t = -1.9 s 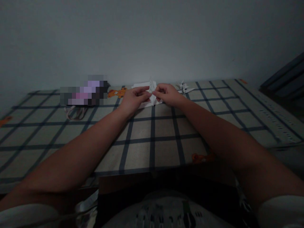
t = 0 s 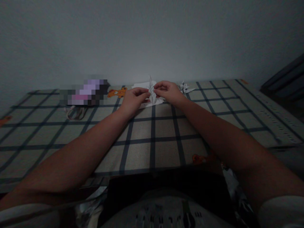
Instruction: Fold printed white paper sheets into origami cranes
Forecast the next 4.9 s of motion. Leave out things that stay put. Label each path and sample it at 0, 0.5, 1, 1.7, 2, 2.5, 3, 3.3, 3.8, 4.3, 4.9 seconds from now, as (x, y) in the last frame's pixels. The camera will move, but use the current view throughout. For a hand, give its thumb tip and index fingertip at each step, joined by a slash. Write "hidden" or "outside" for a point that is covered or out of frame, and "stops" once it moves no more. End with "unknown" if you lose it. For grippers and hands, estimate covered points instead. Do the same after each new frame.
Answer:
right hand: (152, 91)/(154, 90) (151, 93)/(152, 89) (153, 93)/(152, 92) (151, 93)/(153, 91) (152, 95)/(153, 94) (152, 96)/(153, 98) (153, 85)/(153, 88) (151, 87)/(153, 91) (151, 89)/(152, 89) stops

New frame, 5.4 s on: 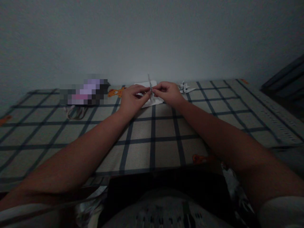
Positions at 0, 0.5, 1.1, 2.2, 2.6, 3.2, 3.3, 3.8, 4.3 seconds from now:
left hand: (151, 93)/(152, 92) (149, 92)/(149, 88) (150, 93)/(147, 88) (149, 92)/(143, 85) (150, 93)/(145, 82) (147, 90)/(147, 86) (151, 95)/(149, 87) (153, 90)/(149, 94) (153, 90)/(149, 92)
right hand: (151, 91)/(152, 91) (152, 90)/(151, 87) (151, 93)/(149, 90) (153, 95)/(151, 95) (151, 91)/(153, 83) (153, 86)/(152, 85) (153, 85)/(152, 86) (152, 85)/(152, 84) (154, 90)/(155, 92)

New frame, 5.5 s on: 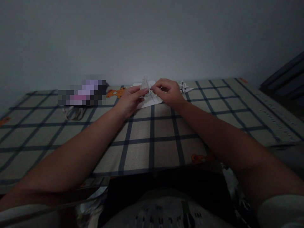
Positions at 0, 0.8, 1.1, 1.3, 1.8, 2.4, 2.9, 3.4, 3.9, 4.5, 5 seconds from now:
white origami paper crane: (149, 91) (150, 92) (151, 94) (149, 93) (149, 92) (149, 87) (149, 86) (146, 94) (153, 89) (165, 90) (189, 92)
left hand: (149, 89)/(149, 90) (149, 92)/(144, 91) (152, 92)/(150, 93) (148, 87)/(147, 92) (148, 89)/(144, 92) (142, 84)/(141, 89) (141, 85)/(139, 87) (141, 85)/(139, 90) (140, 89)/(143, 89) (154, 93)/(156, 100) (183, 90)/(179, 98)
right hand: (151, 88)/(152, 91) (150, 86)/(154, 87) (150, 91)/(151, 91) (150, 91)/(152, 90) (150, 88)/(152, 88) (156, 85)/(155, 81) (158, 83)/(157, 81) (150, 93)/(149, 91) (159, 83)/(159, 80) (171, 82)/(170, 78) (199, 90)/(199, 89)

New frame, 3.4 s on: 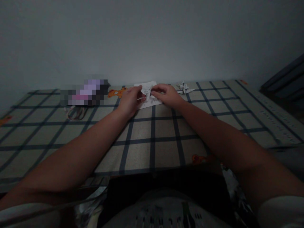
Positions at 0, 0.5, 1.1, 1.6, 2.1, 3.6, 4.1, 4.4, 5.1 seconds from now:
white origami paper crane: (148, 94) (154, 90) (166, 91) (191, 93) (191, 94) stops
printed white paper sheet: (145, 93) (145, 93) (145, 93) (145, 93) (145, 93) (145, 93) (147, 83) (135, 85) (140, 86)
left hand: (143, 86)/(140, 90) (142, 90)/(144, 89) (156, 93)/(158, 101) (184, 91)/(180, 98) (185, 92)/(179, 98) (141, 89)/(142, 89) (138, 80)/(144, 87) (127, 73)/(143, 76) (147, 89)/(147, 81)
right hand: (151, 93)/(150, 92) (160, 84)/(160, 81) (172, 83)/(171, 79) (200, 91)/(200, 90) (201, 93)/(199, 91) (144, 105)/(146, 103) (152, 85)/(155, 84) (141, 99)/(142, 98) (149, 85)/(153, 83)

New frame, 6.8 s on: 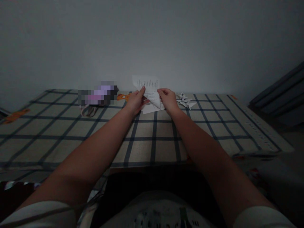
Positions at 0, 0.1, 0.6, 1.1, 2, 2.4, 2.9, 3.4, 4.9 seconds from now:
printed white paper sheet: (149, 90) (149, 90) (149, 92) (148, 92) (145, 89) (143, 88) (139, 86) stops
left hand: (145, 86)/(148, 90) (145, 86)/(146, 90) (139, 83)/(143, 86) (137, 84)/(142, 87) (146, 89)/(143, 95) (150, 90)/(149, 93) (149, 91)/(147, 91) stops
right hand: (158, 90)/(156, 91) (158, 90)/(157, 91) (158, 89)/(157, 92) (158, 90)/(157, 92) (153, 93)/(152, 94) (154, 94)/(154, 96) (152, 96)/(152, 98) (153, 96)/(152, 99) (152, 99)/(154, 103)

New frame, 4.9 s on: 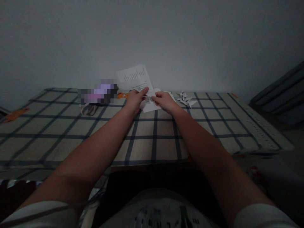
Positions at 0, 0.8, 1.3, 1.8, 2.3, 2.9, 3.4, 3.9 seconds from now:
printed white paper sheet: (138, 83) (134, 82) (135, 83) (149, 89) stops
left hand: (148, 88)/(146, 89) (144, 86)/(142, 89) (145, 86)/(143, 90) (154, 96)/(154, 96) (151, 89)/(148, 95) (145, 86)/(142, 90) (138, 82)/(138, 87) (149, 87)/(148, 93)
right hand: (151, 97)/(154, 102) (153, 94)/(153, 99) (151, 96)/(154, 102) (157, 88)/(156, 91) stops

